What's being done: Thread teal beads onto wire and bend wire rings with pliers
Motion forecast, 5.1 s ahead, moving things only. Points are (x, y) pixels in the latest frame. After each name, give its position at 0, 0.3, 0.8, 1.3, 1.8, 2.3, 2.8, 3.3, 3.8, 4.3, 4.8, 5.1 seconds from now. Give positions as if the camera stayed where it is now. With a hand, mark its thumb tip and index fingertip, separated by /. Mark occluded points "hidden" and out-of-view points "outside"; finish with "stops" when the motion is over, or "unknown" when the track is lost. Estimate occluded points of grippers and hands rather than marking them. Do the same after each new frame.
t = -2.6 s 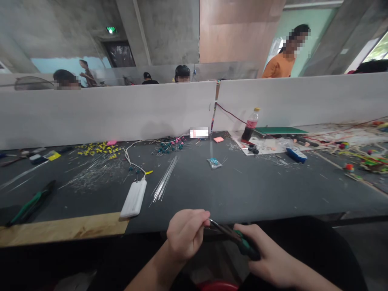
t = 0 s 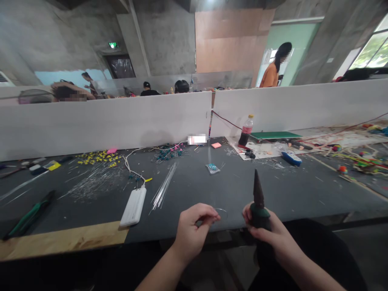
green-handled needle-nose pliers: (259, 209) (251, 229) (246, 233) (247, 236) (246, 235) (244, 236) (255, 229) (257, 232) (256, 233) (252, 234) (245, 243) (245, 243)
thin silver wire ring: (217, 213) (209, 213) (213, 218) (213, 218) (214, 216) (215, 214) (217, 219) (221, 224) (221, 223) (216, 215) (215, 213) (211, 209)
left hand: (214, 216)/(218, 219) (212, 220)/(204, 220) (215, 226)/(212, 221) (216, 225)/(212, 220) (213, 223)/(213, 222) (207, 231)/(222, 224) (215, 227)/(215, 219) (218, 234)/(219, 225) (218, 232)/(219, 223) (218, 224)/(213, 216) (207, 227)/(217, 218) (207, 221)/(213, 213)
right hand: (252, 229)/(250, 221) (257, 243)/(252, 235) (262, 250)/(249, 233) (263, 253)/(251, 239) (261, 252)/(252, 243) (256, 256)/(244, 251) (269, 241)/(255, 225) (274, 240)/(258, 226) (275, 238)/(261, 226) (265, 247)/(259, 241) (270, 277)/(240, 257) (271, 276)/(238, 249)

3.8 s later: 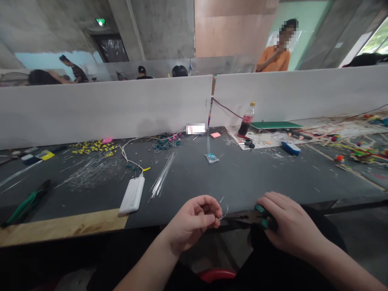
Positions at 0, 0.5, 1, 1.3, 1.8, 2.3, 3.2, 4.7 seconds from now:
green-handled needle-nose pliers: (255, 218) (250, 219) (244, 228) (244, 228) (251, 226) (252, 229) (251, 230) (251, 235)
thin silver wire ring: (221, 210) (215, 202) (214, 200) (210, 196) (222, 215) (225, 223) (226, 224) (228, 227)
left hand: (218, 219)/(218, 210) (218, 211)/(213, 203) (206, 213)/(217, 205) (206, 208)/(213, 200) (219, 222)/(220, 212) (222, 233)/(224, 220) (221, 234)/(222, 221) (223, 234)/(226, 223)
right hand: (273, 223)/(259, 212) (262, 231)/(257, 226) (267, 258)/(238, 240) (268, 258)/(236, 233) (267, 238)/(249, 223) (265, 236)/(250, 222) (264, 236)/(254, 227) (272, 250)/(252, 240)

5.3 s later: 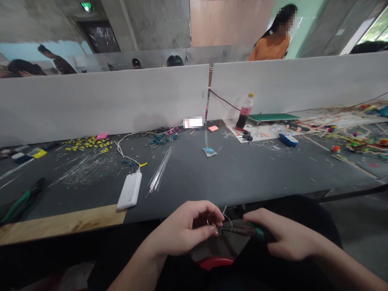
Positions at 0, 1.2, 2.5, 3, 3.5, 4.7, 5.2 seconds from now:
green-handled needle-nose pliers: (250, 230) (241, 229) (235, 169) (233, 181) (233, 187) (231, 190) (228, 190)
thin silver wire ring: (223, 223) (222, 210) (209, 170) (211, 175) (211, 179) (205, 182) (204, 176)
left hand: (216, 231)/(223, 225) (210, 218)/(219, 215) (200, 175)/(205, 177) (210, 176)/(203, 177) (212, 184)/(200, 180) (202, 183)/(199, 184) (204, 181)/(199, 183)
right hand: (277, 250)/(245, 236) (257, 253)/(232, 235) (233, 179)/(227, 171) (236, 184)/(232, 180) (240, 188)/(234, 182) (240, 196)/(236, 192) (236, 198)/(230, 192)

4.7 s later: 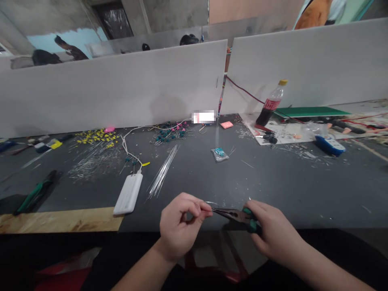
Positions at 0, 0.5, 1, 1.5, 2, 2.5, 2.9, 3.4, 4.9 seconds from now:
green-handled needle-nose pliers: (244, 217) (240, 216) (242, 214) (241, 215) (238, 218) (242, 221) (243, 225) (242, 226) (236, 225)
thin silver wire ring: (209, 206) (208, 202) (209, 204) (207, 204) (207, 202) (216, 217) (220, 228) (222, 231) (214, 216)
left hand: (204, 212)/(198, 220) (207, 209)/(199, 213) (211, 211)/(200, 216) (210, 212)/(200, 218) (203, 212)/(203, 219) (216, 235)/(209, 213) (219, 247)/(216, 225) (219, 252)/(215, 227) (209, 224)/(210, 226)
right hand: (255, 229)/(251, 224) (250, 229)/(242, 221) (250, 221)/(243, 212) (249, 221)/(243, 213) (246, 230)/(242, 224) (250, 228)/(242, 216) (252, 227)/(246, 219) (248, 230)/(246, 226) (245, 240)/(241, 232)

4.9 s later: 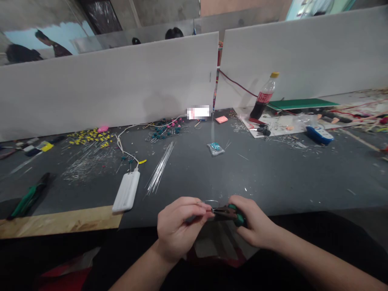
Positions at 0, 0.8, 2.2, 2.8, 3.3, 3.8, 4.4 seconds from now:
green-handled needle-nose pliers: (232, 213) (234, 215) (240, 214) (240, 211) (238, 213) (240, 210) (242, 210)
thin silver wire ring: (211, 205) (214, 210) (220, 224) (213, 201) (207, 197) (212, 205) (216, 209)
left hand: (206, 213)/(206, 214) (209, 218)/(209, 221) (216, 239)/(213, 222) (212, 214)/(204, 204) (203, 209)/(205, 207) (214, 216)/(205, 209) (218, 223)/(209, 212)
right hand: (241, 226)/(237, 219) (240, 224)/(237, 218) (247, 213)/(242, 208) (248, 217)/(243, 211) (246, 221)/(244, 216) (247, 217)/(238, 206) (250, 214)/(241, 205)

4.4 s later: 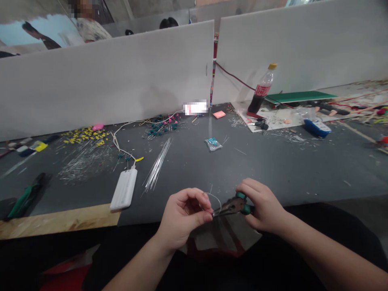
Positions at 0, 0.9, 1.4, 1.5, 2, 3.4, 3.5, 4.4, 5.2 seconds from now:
thin silver wire ring: (213, 204) (208, 196) (216, 213) (217, 216) (218, 219) (206, 196) (206, 196) (208, 207) (210, 208)
left hand: (215, 218)/(205, 208) (209, 208)/(201, 202) (214, 224)/(211, 211) (215, 229)/(212, 213) (214, 232)/(212, 217) (209, 207)/(200, 202) (210, 207)/(200, 201) (210, 217)/(203, 219) (209, 218)/(204, 220)

